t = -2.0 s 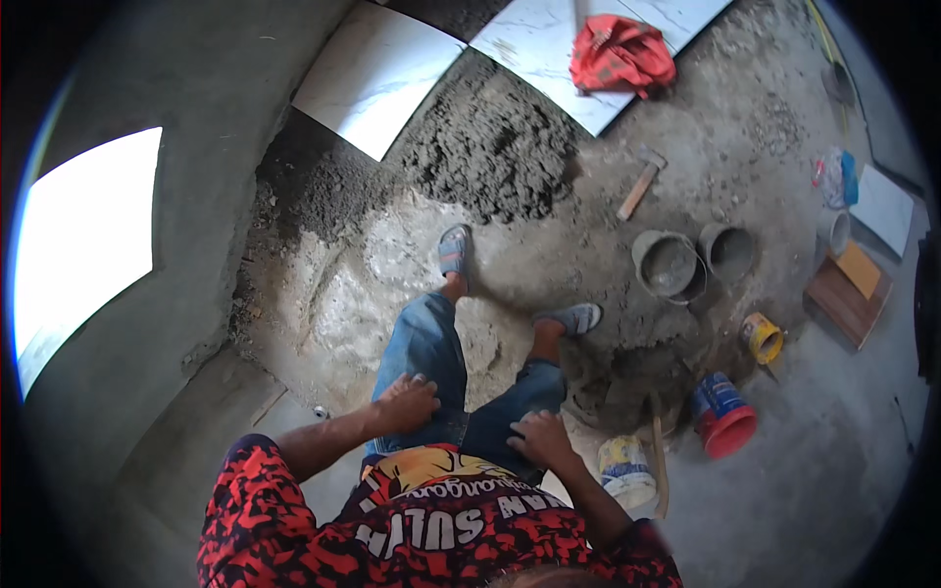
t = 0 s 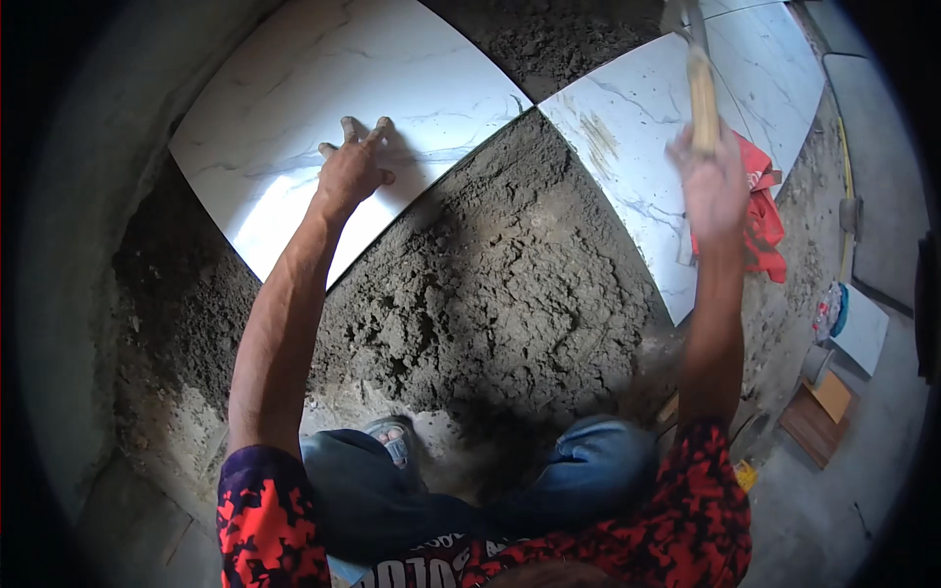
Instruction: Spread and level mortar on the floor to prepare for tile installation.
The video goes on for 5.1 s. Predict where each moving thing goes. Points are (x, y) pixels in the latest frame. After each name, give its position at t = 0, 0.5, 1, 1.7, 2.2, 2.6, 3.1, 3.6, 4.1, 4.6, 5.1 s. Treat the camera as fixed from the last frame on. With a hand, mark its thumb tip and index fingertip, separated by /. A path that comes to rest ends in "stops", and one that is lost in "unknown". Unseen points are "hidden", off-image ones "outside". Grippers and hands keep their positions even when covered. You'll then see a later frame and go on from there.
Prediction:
steel trowel with wooden handle: (698, 62) (631, 213) (610, 192) (607, 158) (493, 215) (614, 181) (623, 191) (588, 109) (476, 198) (437, 287) (351, 293)
left hand: (384, 169)/(383, 112) (400, 158)/(402, 109) (400, 156)/(400, 106) (404, 156)/(405, 110) (404, 153)/(405, 109) (404, 154)/(403, 111) (405, 153)/(406, 109) (405, 153)/(401, 105) (406, 153)/(407, 109) (334, 194)/(340, 145) (327, 198)/(323, 147)
right hand: (720, 123)/(698, 98) (640, 278)/(661, 258) (616, 239)/(632, 222) (641, 208)/(643, 189) (551, 264)/(550, 231) (627, 233)/(639, 200) (649, 256)/(646, 226) (655, 150)/(646, 135) (530, 254)/(531, 235) (490, 335)/(490, 293) (394, 304)/(401, 285)

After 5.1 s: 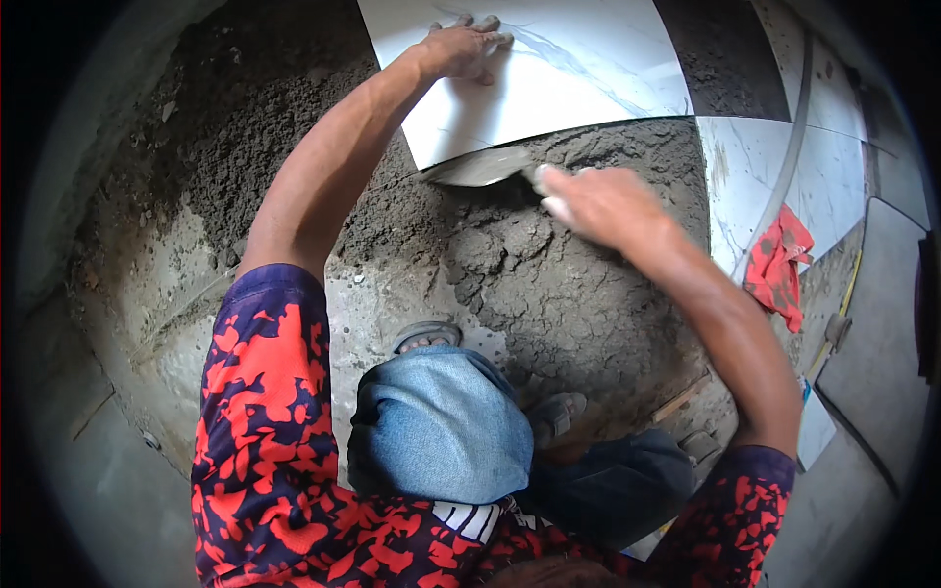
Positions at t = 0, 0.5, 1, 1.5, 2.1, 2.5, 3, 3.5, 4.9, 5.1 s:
steel trowel with wooden handle: (503, 168) (645, 172) (512, 167) (568, 172) (630, 148) (686, 171) (693, 213) (713, 216) (668, 189) (683, 191)
left hand: (484, 78)/(506, 35) (499, 84)/(521, 38) (503, 80)/(525, 35) (496, 77)/(520, 37) (482, 75)/(508, 33) (481, 80)/(506, 35) unknown
right hand: (551, 198)/(563, 185) (674, 214)/(682, 200) (559, 199)/(568, 182) (604, 222)/(614, 210) (675, 180)/(677, 168) (717, 211)/(722, 197) (694, 245)/(706, 235) (692, 242)/(695, 243) (681, 234)/(688, 218) (680, 230)/(685, 223)

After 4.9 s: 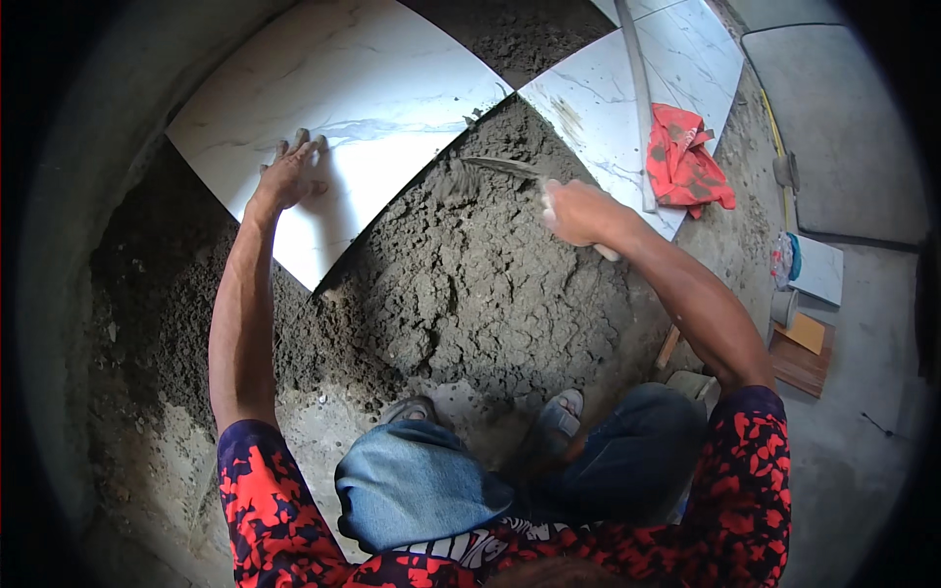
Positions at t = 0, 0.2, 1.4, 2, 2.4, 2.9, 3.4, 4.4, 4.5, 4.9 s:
steel trowel with wooden handle: (523, 172) (538, 164) (513, 205) (420, 226) (472, 200) (539, 214) (450, 311) (461, 295) (442, 307) (414, 338)
right hand: (557, 202)/(559, 183) (554, 199)/(559, 189) (549, 231)/(553, 223) (487, 217)/(480, 206) (532, 198)/(522, 185) (570, 249)/(571, 229) (493, 303)/(492, 287) (477, 345)/(492, 326) (459, 356)/(471, 336) (467, 342)/(455, 330)

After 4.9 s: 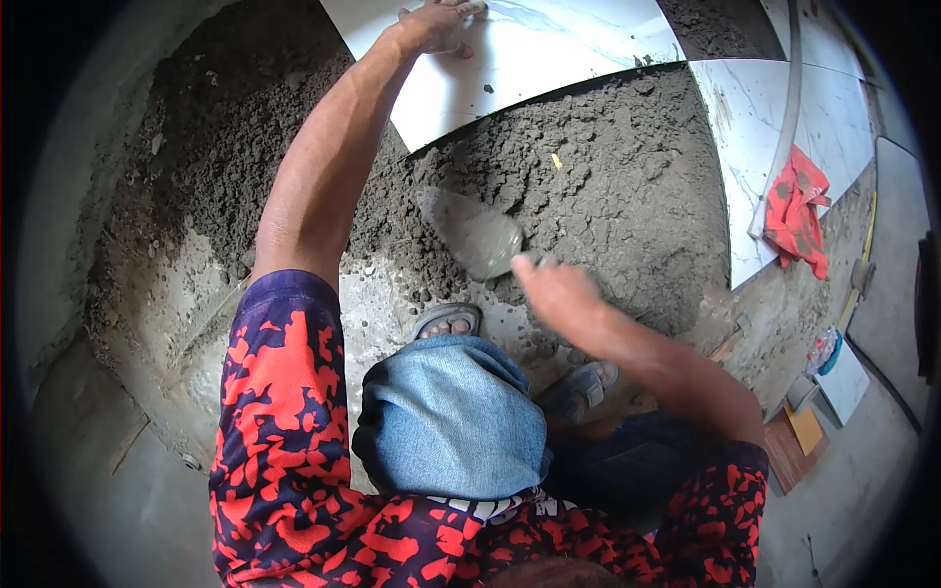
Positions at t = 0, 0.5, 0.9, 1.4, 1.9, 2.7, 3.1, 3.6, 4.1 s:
steel trowel with wooden handle: (490, 245) (652, 242) (638, 263) (646, 231) (663, 162) (684, 235) (666, 166) (655, 162) (660, 146)
left hand: (458, 56)/(477, 12) (451, 45)/outside (441, 51)/(460, 11) (612, 379)/(636, 300) (625, 446)/(642, 404) (605, 444)/(631, 399) (607, 461)/(633, 415) (601, 455)/(627, 408) (598, 461)/(623, 414)
right hand: (543, 272)/(535, 255) (674, 278)/(678, 268) (661, 282)/(669, 281) (666, 251)/(668, 256) (675, 181)/(676, 196) (687, 266)/(674, 275) (654, 183)/(646, 191) (661, 176)/(654, 183) (671, 161)/(656, 169)

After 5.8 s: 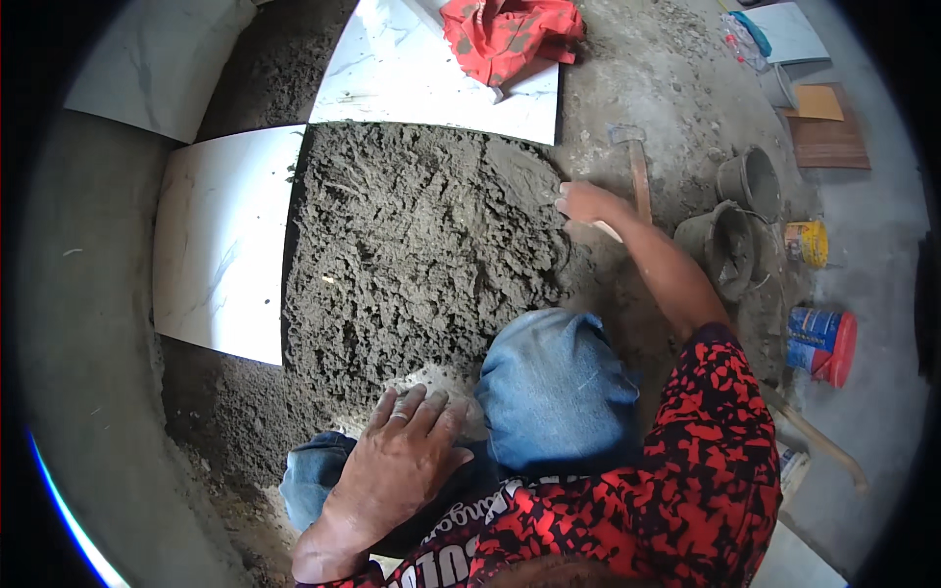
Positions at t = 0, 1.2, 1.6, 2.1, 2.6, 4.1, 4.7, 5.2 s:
steel trowel with wooden handle: (538, 191) (524, 296) (485, 205) (560, 196) (569, 171) (578, 310) (480, 171) (479, 195)
left hand: (463, 454)/(458, 403) (461, 447)/(455, 392) (461, 444)/(455, 390) (447, 452)/(436, 401) (445, 459)/(436, 404) (461, 445)/(456, 387) (462, 440)/(455, 385) unknown
right hand: (564, 203)/(564, 195) (566, 315)/(568, 309) (523, 210)/(528, 201) (572, 214)/(580, 209) (566, 223)/(579, 216) (602, 320)/(608, 306) (518, 180)/(527, 167) (488, 210)/(471, 227)

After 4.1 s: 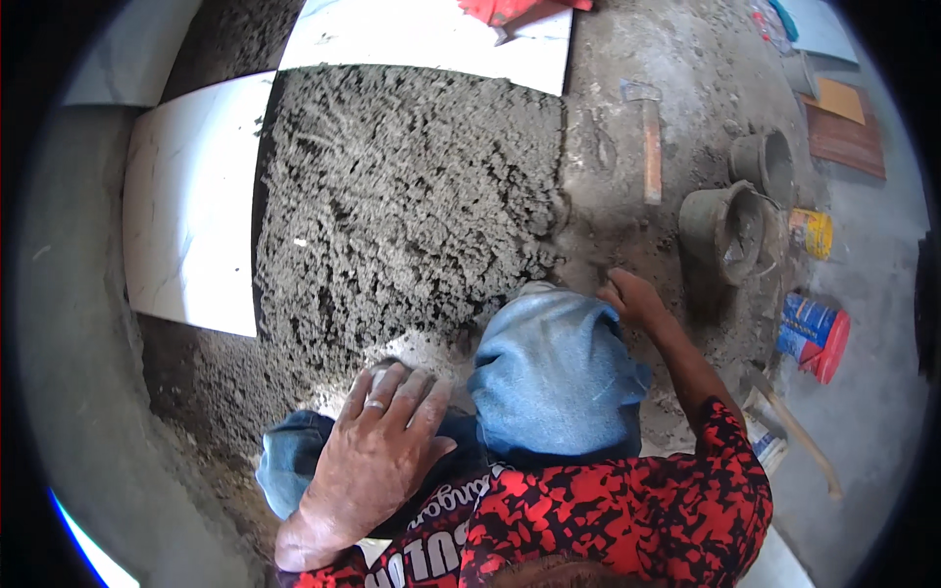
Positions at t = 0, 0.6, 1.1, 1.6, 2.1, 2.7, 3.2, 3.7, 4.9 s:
steel trowel with wooden handle: (576, 278) (478, 120) (476, 146) (451, 111) (453, 143) (558, 234) (609, 182) (589, 179) (580, 172)
right hand: (601, 291)/(609, 276) (522, 132)/(533, 118) (485, 164)/(465, 181) (460, 111)/(477, 131) (482, 173)/(494, 181) (593, 256)/(599, 250) (613, 216)/(618, 220) (579, 210)/(582, 215) (583, 213)/(578, 222)

